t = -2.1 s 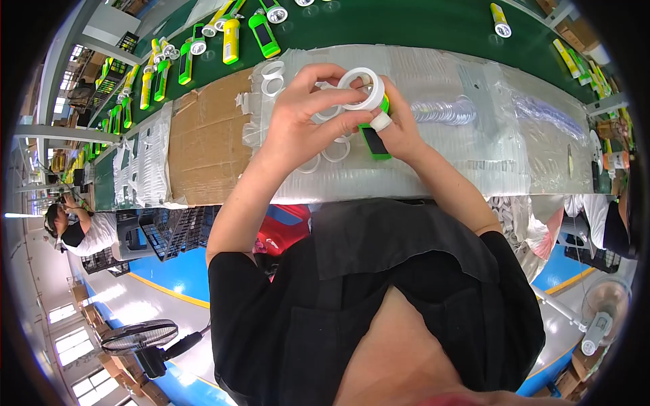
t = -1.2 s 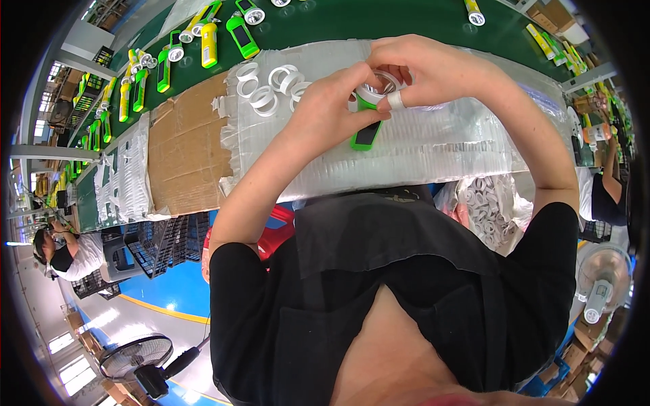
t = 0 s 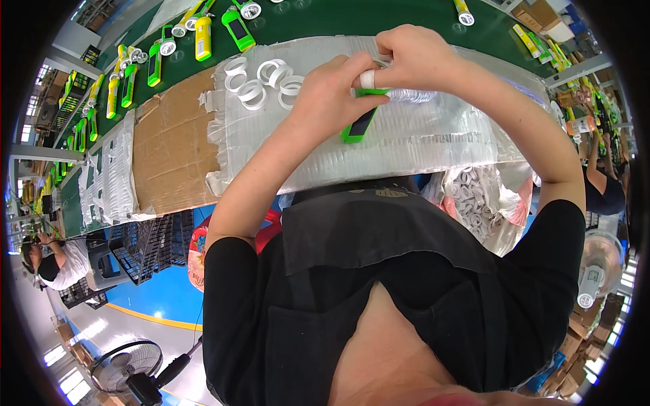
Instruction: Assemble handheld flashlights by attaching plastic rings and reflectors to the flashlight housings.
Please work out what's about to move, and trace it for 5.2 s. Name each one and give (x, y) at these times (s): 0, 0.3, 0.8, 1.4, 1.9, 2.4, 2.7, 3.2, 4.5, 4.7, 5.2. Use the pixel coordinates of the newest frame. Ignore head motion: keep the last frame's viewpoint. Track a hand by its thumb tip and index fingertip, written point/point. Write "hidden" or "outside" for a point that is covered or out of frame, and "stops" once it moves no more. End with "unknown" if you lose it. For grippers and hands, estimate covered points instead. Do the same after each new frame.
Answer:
green and yellow flashlight: (362, 114) (363, 111) (383, 97) outside outside stops
green and yellow flashlight: (238, 29) (238, 29) (238, 29) (238, 29) (275, 10) (385, 124) (383, 143) (393, 137) (369, 116) (355, 104) (347, 106)
white plastic ring: (377, 69) (376, 65) (412, 58) outside (431, 5) stops
white plastic ring: (275, 148) (275, 148) (275, 148) (275, 148) (275, 148) (275, 148) (275, 148) (275, 148) (273, 145) (273, 145) (328, 55)
clear plastic lens: hidden hidden hidden hidden hidden hidden hidden hidden (363, 88) (348, 80) hidden
left hand: (380, 97)/(370, 73) (380, 94)/(370, 70) (387, 112)/(371, 25) (309, 19)/outside (286, 21)/(283, 4) (358, 61)/(365, 41) (359, 80)/(380, 88) (376, 89)/(374, 62) (333, 116)/(320, 74) (281, 162)/(272, 128) (332, 82)/(322, 67)
right hand: (381, 80)/(398, 61) (385, 73)/(387, 53) (402, 73)/(413, 52) outside (358, 8)/(352, 7) (384, 105)/(356, 96) (380, 119)/(353, 114) (395, 97)/(376, 91) (365, 92)/(345, 74) (346, 85)/(333, 68) (329, 92)/(323, 68)

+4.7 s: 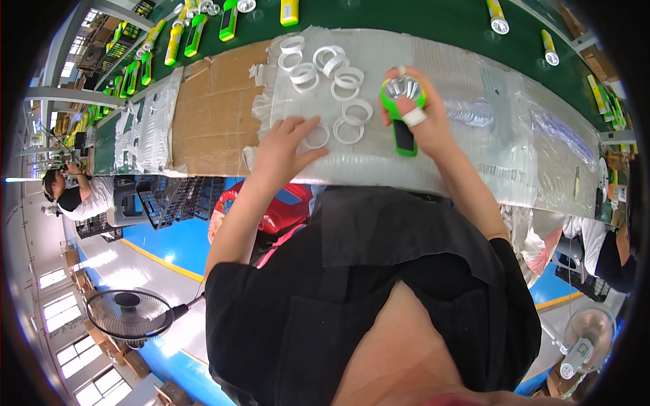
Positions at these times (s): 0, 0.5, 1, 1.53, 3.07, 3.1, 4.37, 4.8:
green and yellow flashlight: (404, 118) (398, 116) (398, 119) (397, 116) (402, 120) (403, 119) (422, 127) (423, 134)
white plastic ring: (315, 135) (387, 63) (392, 72) (387, 68) (409, 50) (415, 53) (435, 92) (445, 95)
clear plastic lens: (403, 89) hidden hidden hidden (394, 91) (395, 92) (431, 88) hidden
left hand: (320, 152)/(318, 116) (386, 89)/(378, 71) (395, 104)/(394, 83) (390, 101)/(386, 81) (407, 71)/(411, 56) (410, 72)/(416, 58) (433, 119)/(431, 87) (443, 117)/(440, 89)
right hand: (400, 95)/(391, 72) (381, 97)/(380, 70) (373, 114)/(373, 84) (372, 112)/(372, 86) (388, 101)/(380, 73) (388, 101)/(380, 74) (445, 110)/(435, 78) (440, 103)/(458, 83)

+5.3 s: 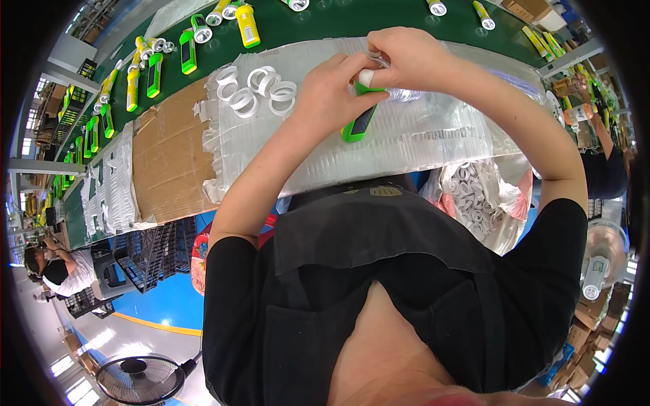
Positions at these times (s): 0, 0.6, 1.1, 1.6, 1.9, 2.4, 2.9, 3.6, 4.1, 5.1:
green and yellow flashlight: (363, 114) (385, 110) outside outside stops
green and yellow flashlight: (248, 26) (248, 26) (256, 28) (333, 44) (363, 104) (366, 149) (398, 130) (356, 138) (332, 99) (329, 95)
white plastic ring: (376, 69) (436, 94) outside stops
white plastic ring: (292, 139) (292, 139) (292, 139) (292, 139) (292, 139) (292, 139) (292, 139) (292, 139) (293, 138) (298, 73)
left hand: (379, 93)/(372, 69) (378, 145)/(395, 81) (281, 26)/(256, 7) (340, 63)/(324, 25) (352, 54)/(349, 30) (354, 111)/(374, 102) (351, 107)/(350, 80) (342, 118)/(357, 102) (305, 152)/(276, 121) (312, 105)/(297, 79)
right hand: (377, 76)/(379, 53) (420, 88)/(401, 55) outside (332, 12)/(330, 24) (358, 94)/(334, 86) (342, 127)/(330, 116) (404, 98)/(385, 92) (349, 116)/(332, 107) (334, 80)/(319, 66) (317, 90)/(311, 69)

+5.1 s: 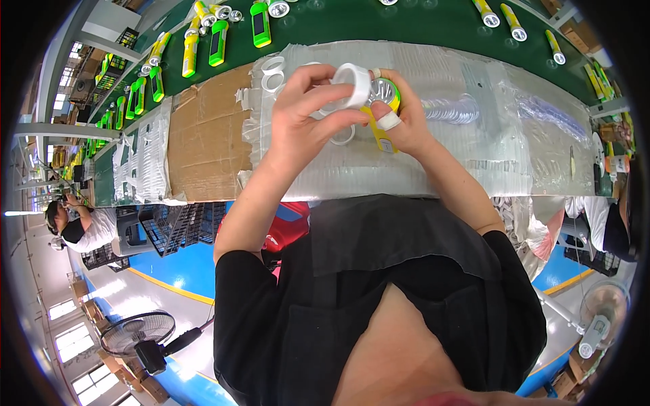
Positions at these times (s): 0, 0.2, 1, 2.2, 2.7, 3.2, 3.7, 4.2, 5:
green and yellow flashlight: (382, 120) (386, 121) (401, 124) (427, 100) (426, 34) (475, 5) (493, 25) stops
green and yellow flashlight: (261, 23) (261, 23) (261, 23) (261, 23) (261, 23) (280, 16) (390, 67) (406, 171) (443, 166)
white plastic ring: (351, 86) (364, 86) (412, 89) (445, 90) (449, 27) (468, 24) (488, 22) stops
clear plastic lens: (382, 92) (385, 92) (411, 86) (443, 91) hidden hidden hidden hidden hidden
left hand: (361, 118)/(349, 88) (372, 118)/(367, 88) (419, 118)/(404, 83) (428, 134)/(429, 50) (407, 49)/(414, 18) (293, 33)/(273, 13) (392, 109)/(375, 53) (387, 88)/(406, 82) (408, 117)/(405, 87)
right hand: (368, 102)/(364, 78) (372, 107)/(362, 75) (424, 106)/(417, 77) (438, 108)/(452, 76) (443, 23)/(441, 20) (480, 9)/(497, 18) (385, 40)/(382, 45) (395, 156)/(381, 136) (457, 120)/(437, 109)

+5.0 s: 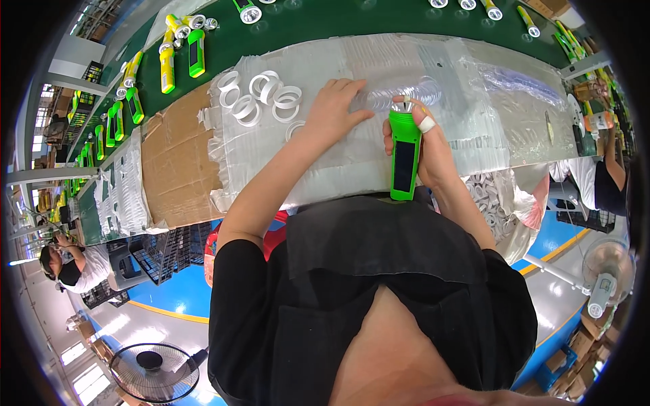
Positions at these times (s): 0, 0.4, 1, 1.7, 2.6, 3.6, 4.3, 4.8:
green and yellow flashlight: (404, 154) (384, 157) (351, 168) (335, 129) (358, 140) (365, 136) (351, 18) outside
green and yellow flashlight: (196, 54) (196, 54) (196, 54) (196, 54) (196, 54) (196, 54) (196, 54) (225, 36)
white plastic ring: (298, 133) (298, 133) (298, 133) (282, 91) (365, 98) (382, 94) (376, 6) outside
clear plastic lens: hidden (372, 115) (355, 109) (334, 103) (366, 96) (384, 89) hidden hidden
left hand: (369, 109)/(362, 81) (364, 124)/(378, 97) (341, 140)/(349, 113) (291, 112)/(274, 82) (370, 132)/(361, 94) (384, 114)/(377, 87) (346, 46)/(338, 24) (236, 44)/(215, 34)
right hand: (417, 105)/(395, 96) (380, 116)/(361, 109) (339, 129)/(322, 121) (325, 115)/(315, 94) (376, 113)/(368, 77) (378, 108)/(381, 80) outside outside

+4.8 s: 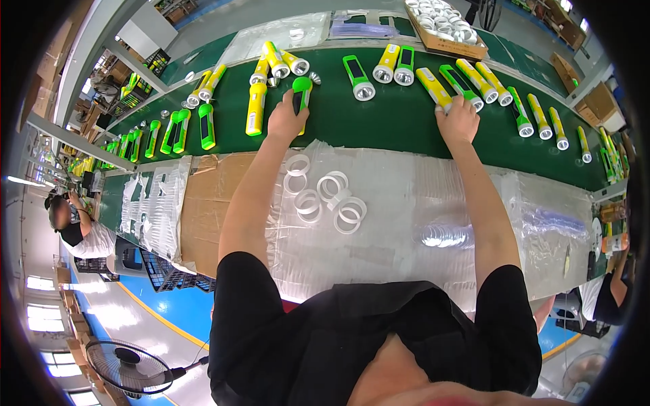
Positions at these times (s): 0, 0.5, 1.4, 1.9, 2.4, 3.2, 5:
green and yellow flashlight: (435, 89) (467, 162) stops
green and yellow flashlight: (301, 104) (435, 281) (434, 358) (431, 334) (387, 328) (390, 294) (376, 376)
white plastic ring: (448, 107) (472, 175) stops
white plastic ring: (347, 221) (347, 221) (347, 221) (347, 221) (347, 221) (345, 182) (427, 213)
clear plastic lens: hidden hidden hidden (432, 253) (418, 238) (392, 212) (428, 216)
left hand: (307, 110)/(290, 90) (403, 219)/(399, 180) (427, 236)/(429, 204) (420, 258)/(439, 235) (390, 261)/(405, 248) (350, 215)/(347, 200) (425, 244)/(424, 221)
right hand: (439, 104)/(456, 97) (422, 211)/(417, 196) (454, 261)/(441, 238) (436, 263)/(422, 242) (395, 259)/(381, 240) (384, 220)/(382, 195) (417, 233)/(443, 203)

